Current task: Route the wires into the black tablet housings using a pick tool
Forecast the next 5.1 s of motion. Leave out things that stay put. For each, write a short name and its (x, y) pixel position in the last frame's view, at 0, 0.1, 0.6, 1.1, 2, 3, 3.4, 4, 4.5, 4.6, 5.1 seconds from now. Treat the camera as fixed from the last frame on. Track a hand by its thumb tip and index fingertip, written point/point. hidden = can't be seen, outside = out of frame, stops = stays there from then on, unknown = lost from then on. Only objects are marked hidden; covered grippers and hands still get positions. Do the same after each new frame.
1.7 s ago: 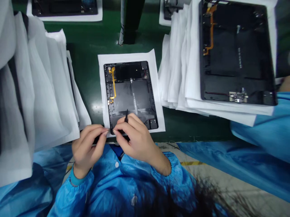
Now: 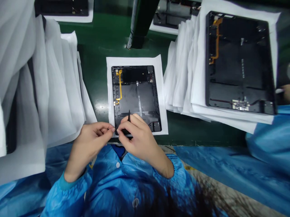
black pick tool: (129, 117) (128, 117) (127, 117) (127, 120) (144, 123) (144, 140) (125, 134) stops
right hand: (120, 129)/(118, 133) (120, 129)/(118, 133) (120, 129)/(118, 133) (120, 129)/(118, 134) (137, 128)/(145, 113) (134, 136)/(133, 132) (127, 136)/(128, 141) stops

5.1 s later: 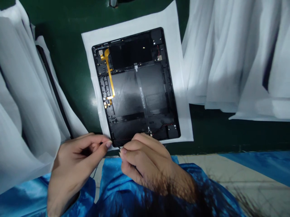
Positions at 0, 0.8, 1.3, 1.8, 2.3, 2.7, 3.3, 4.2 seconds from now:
black pick tool: (120, 149) (120, 150) (133, 167) (127, 159) (132, 170) (120, 149) stops
left hand: (109, 141)/(106, 141) (110, 141)/(106, 141) (109, 142)/(105, 141) (109, 142)/(105, 142) (109, 141)/(104, 142) (113, 143)/(109, 144) (116, 143)/(110, 146) (113, 147)/(110, 147)

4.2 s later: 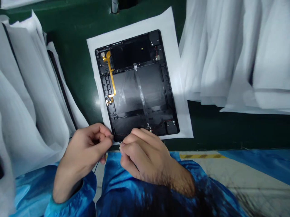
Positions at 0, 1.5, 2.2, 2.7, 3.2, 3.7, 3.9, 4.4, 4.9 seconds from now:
black pick tool: (121, 144) (121, 145) (119, 148) (145, 161) (129, 147) (137, 158) (138, 158) (148, 158) (135, 150)
black tablet housing with orange ribbon cable: (136, 86) (138, 86) (138, 85) (136, 90) (133, 92) (133, 91) (133, 91) (130, 93) (127, 94)
left hand: (114, 140)/(112, 141) (115, 137)/(111, 138) (115, 140)/(111, 140) (101, 136)/(101, 140) (114, 142)/(119, 137) (117, 143)/(122, 136) (121, 143)/(126, 134) (128, 143)/(129, 133) (126, 144)/(126, 139)
right hand: (122, 148)/(126, 157) (124, 150)/(129, 160) (127, 153)/(129, 163) (138, 155)/(136, 157) (131, 149)/(127, 159) (134, 146)/(130, 158) (136, 147)/(130, 157) (143, 152)/(138, 153) (123, 144)/(118, 148)

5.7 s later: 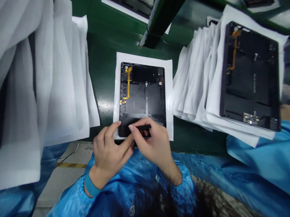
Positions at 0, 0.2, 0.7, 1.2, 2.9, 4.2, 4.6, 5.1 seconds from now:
black pick tool: (143, 128) (141, 121) (144, 128) (148, 127) (144, 128) (143, 124) (146, 124) (145, 126)
left hand: (126, 138)/(133, 131) (126, 139)/(133, 131) (128, 140)/(134, 131) (117, 139)/(124, 131) unknown
right hand: (132, 125)/(133, 130) (130, 122)/(133, 126) (135, 126)/(132, 127) (139, 124)/(135, 125) (133, 127)/(130, 131) (134, 122)/(133, 129) (138, 122)/(136, 128) (135, 124)/(133, 130)

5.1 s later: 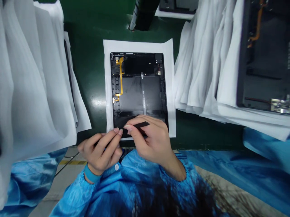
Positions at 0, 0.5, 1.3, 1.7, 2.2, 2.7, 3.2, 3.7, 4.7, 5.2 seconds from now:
black pick tool: (140, 125) (142, 132) (150, 129) (154, 128) (155, 128) (145, 133) (132, 131) (132, 130) (132, 131) (149, 130)
left hand: (113, 139)/(122, 132) (113, 140)/(121, 132) (113, 139)/(121, 131) (112, 139)/(121, 131) (114, 139)/(121, 130) (115, 141)/(113, 137) (113, 140)/(116, 137) (113, 140)/(117, 137) (112, 140)/(117, 135) (111, 140)/(117, 134)
right hand: (128, 124)/(126, 131) (132, 129)/(128, 134) (140, 125)/(137, 132) (144, 126)/(141, 132) (146, 125)/(142, 132) (133, 129)/(130, 133) (123, 128)/(119, 134) (122, 128)/(119, 133) (124, 128)/(120, 134) (136, 127)/(132, 132)

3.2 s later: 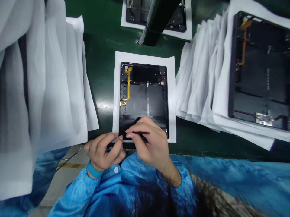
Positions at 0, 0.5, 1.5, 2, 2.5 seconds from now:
black pick tool: (139, 133) (139, 133) (139, 133) (154, 133) (159, 134)
right hand: (131, 130)/(127, 135) (130, 130)/(128, 134) (132, 130)/(128, 135) (142, 130)/(139, 134) (151, 131)/(146, 136)

